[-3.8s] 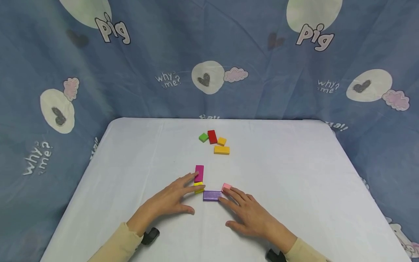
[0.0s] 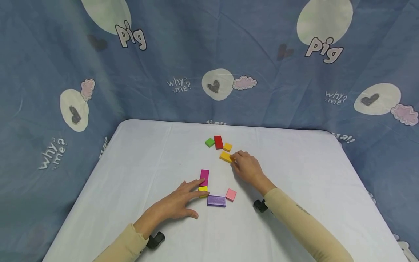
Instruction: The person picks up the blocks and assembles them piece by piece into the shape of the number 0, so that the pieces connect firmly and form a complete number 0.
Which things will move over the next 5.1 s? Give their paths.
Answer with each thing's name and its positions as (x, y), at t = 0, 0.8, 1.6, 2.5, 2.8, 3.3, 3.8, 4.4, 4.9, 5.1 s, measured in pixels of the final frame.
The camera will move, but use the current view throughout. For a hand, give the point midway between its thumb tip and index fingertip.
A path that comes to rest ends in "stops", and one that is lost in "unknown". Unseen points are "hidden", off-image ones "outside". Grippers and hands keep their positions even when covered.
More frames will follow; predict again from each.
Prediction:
long orange rectangular block: (227, 157) (229, 158) (231, 161) (234, 164) (235, 166) (235, 168) (234, 170) (234, 173) stops
right hand: (225, 160) (222, 156) (222, 155) (225, 159) (226, 162) (226, 164) (226, 165) (226, 168) stops

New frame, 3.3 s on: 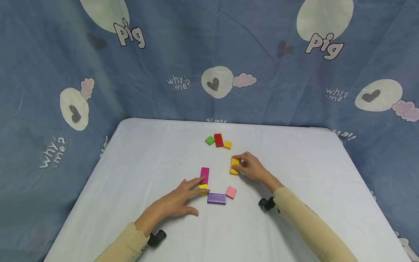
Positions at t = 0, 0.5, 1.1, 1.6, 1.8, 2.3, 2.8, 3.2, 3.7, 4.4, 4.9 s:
long orange rectangular block: (235, 166) (234, 168) (234, 171) (233, 172) (233, 172) (233, 173) (232, 175) stops
right hand: (226, 162) (226, 163) (226, 166) (225, 168) (225, 168) (225, 169) (225, 169) stops

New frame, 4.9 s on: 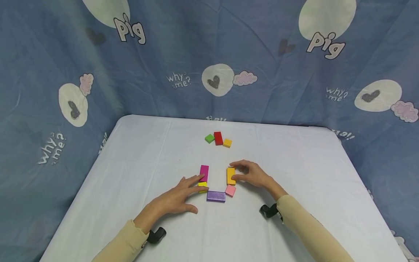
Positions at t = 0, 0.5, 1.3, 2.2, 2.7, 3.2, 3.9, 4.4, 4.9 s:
small orange square block: (227, 143) (227, 143) (228, 143) (229, 147) (229, 148) (229, 151) (228, 153) (228, 155) (228, 156)
right hand: (225, 171) (228, 151) (221, 143) (223, 146) (222, 145) (222, 148) (221, 150) stops

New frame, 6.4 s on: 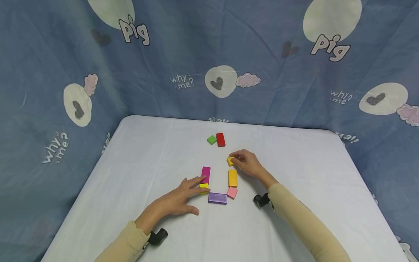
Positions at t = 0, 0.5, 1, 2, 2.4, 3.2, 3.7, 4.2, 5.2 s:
right hand: (224, 158) (223, 161) (222, 162) (228, 188) (227, 192) stops

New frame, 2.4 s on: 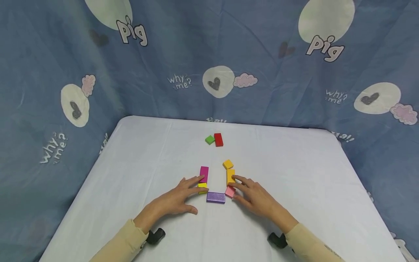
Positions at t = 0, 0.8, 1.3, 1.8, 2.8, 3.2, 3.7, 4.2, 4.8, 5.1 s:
small green square block: (209, 140) (209, 140) (209, 140) (211, 141) (208, 147) (209, 151) (209, 153) (208, 154) (208, 158) (208, 159)

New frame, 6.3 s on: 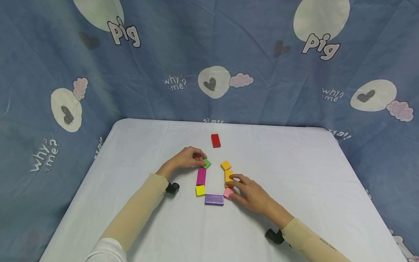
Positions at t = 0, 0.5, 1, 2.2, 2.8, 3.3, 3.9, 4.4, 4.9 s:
red rectangular block: (215, 140) (215, 140) (215, 140) (213, 147) (213, 148) (213, 151) (214, 154) (216, 158) (217, 159)
left hand: (200, 162) (200, 150) (204, 142) (205, 144) (206, 145) (206, 147) (207, 150) (209, 153) (210, 155)

